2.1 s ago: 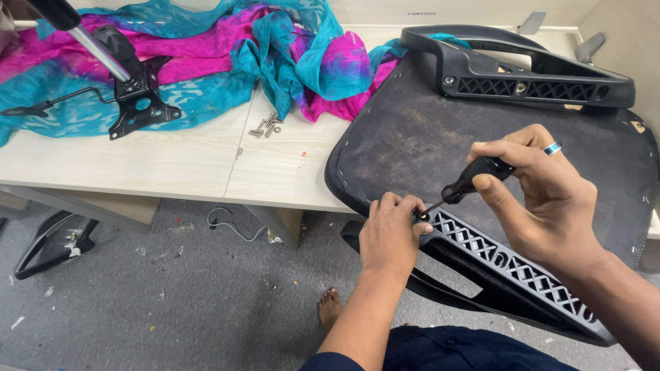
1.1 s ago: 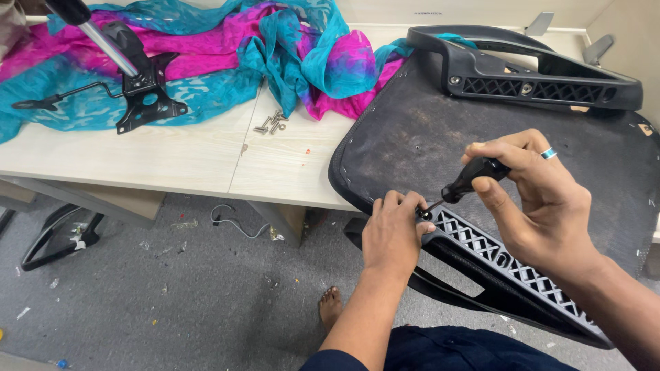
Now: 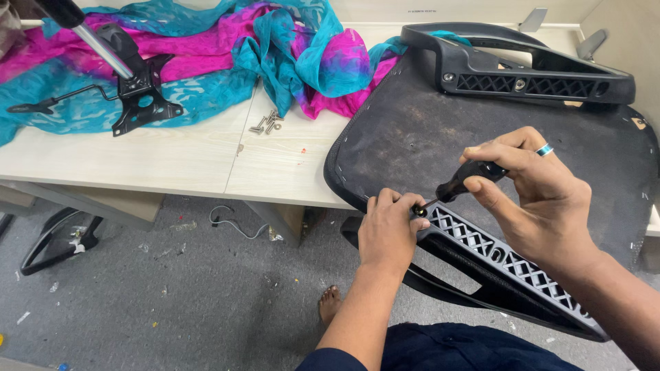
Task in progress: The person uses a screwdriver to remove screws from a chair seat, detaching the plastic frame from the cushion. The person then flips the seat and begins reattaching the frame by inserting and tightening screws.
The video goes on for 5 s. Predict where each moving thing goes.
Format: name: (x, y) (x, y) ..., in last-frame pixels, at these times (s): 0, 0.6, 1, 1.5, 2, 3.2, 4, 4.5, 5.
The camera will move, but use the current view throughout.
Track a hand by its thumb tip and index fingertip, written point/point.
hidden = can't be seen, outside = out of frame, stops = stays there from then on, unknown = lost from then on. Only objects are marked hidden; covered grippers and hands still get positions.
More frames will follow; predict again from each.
black-handled screwdriver: (458, 184) (455, 183) (454, 182) (458, 182) (462, 183) (475, 186) (456, 182) (457, 185) (449, 183)
small metal screw: (421, 211) (421, 210) (420, 210) (422, 211) (421, 212) (416, 215) (412, 207) (412, 211) (407, 210)
left hand: (428, 223)/(421, 203) (427, 222)/(421, 203) (428, 222)/(417, 202) (429, 222)/(421, 203) (428, 223)/(417, 204) (429, 227)/(414, 209) (430, 239)/(414, 208) (422, 254)/(412, 205) (423, 255)/(403, 213)
right hand: (469, 182)/(468, 146) (465, 191)/(461, 155) (461, 191)/(465, 149) (462, 181)/(464, 145) (480, 186)/(474, 153) (499, 178)/(499, 144) (469, 182)/(465, 148) (473, 191)/(465, 153) (476, 196)/(462, 152)

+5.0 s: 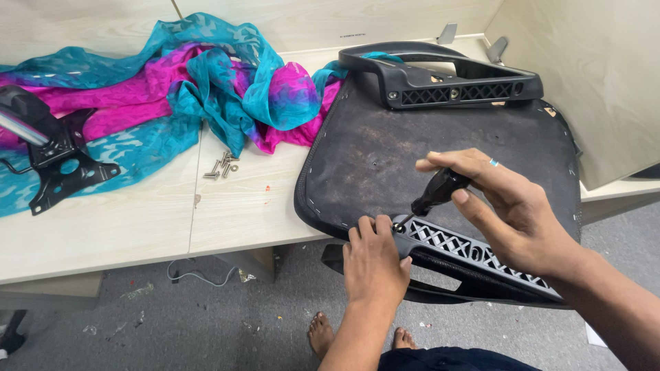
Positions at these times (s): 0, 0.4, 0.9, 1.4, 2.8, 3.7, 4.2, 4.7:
left hand: (409, 263)/(383, 226) (409, 256)/(377, 226) (409, 253)/(389, 222) (412, 253)/(390, 222) (410, 248)/(390, 223) (398, 243)/(388, 226) (396, 245)/(385, 223) (396, 254)/(391, 224)
right hand: (458, 203)/(438, 166) (463, 198)/(442, 169) (441, 206)/(426, 176) (433, 192)/(425, 160) (452, 200)/(429, 170) (434, 197)/(430, 176) (452, 204)/(439, 155) (453, 191)/(450, 143)

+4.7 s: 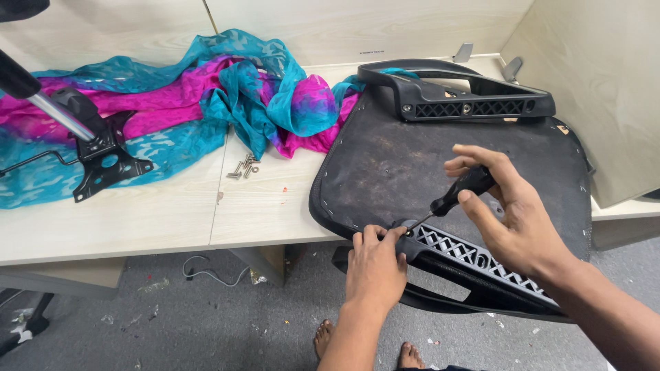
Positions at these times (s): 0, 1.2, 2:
black-handled screwdriver: (451, 200) (401, 180) (406, 184)
small metal screw: (409, 232) (423, 229) (423, 229)
left hand: (403, 258)/(400, 229) (299, 213)/(297, 203) (259, 191)/(247, 170)
right hand: (459, 195)/(458, 150) (418, 149)/(431, 141) (425, 160)/(429, 167)

